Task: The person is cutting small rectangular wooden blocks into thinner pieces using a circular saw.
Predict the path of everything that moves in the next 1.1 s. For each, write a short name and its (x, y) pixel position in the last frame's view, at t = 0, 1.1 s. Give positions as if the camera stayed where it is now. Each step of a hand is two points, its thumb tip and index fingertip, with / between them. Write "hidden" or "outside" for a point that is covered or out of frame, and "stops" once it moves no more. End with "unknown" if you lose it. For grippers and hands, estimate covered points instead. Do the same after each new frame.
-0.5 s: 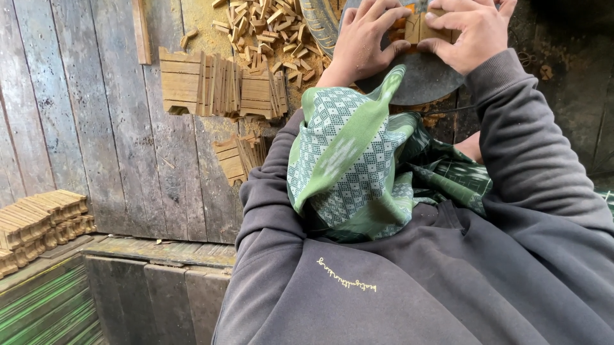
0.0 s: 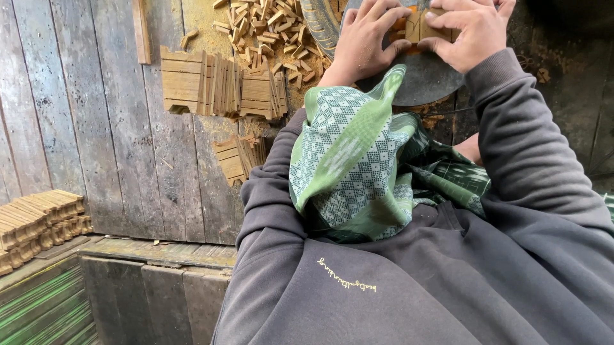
wooden block with cut lines: (422, 28) (431, 9)
left hand: (408, 43)/(408, 13) (406, 33)/(393, 27)
right hand: (417, 41)/(427, 23) (427, 22)/(433, 14)

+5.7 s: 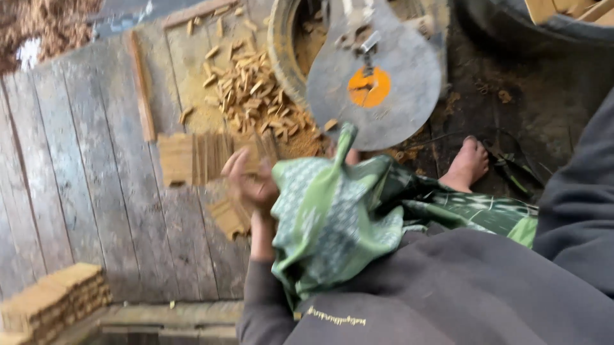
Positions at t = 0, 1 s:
flat notched wooden block: (249, 153) (356, 143)
left hand: (259, 157)/(244, 151) (356, 131)/(350, 110)
right hand: (521, 20)/(525, 10) (368, 145)/(380, 118)

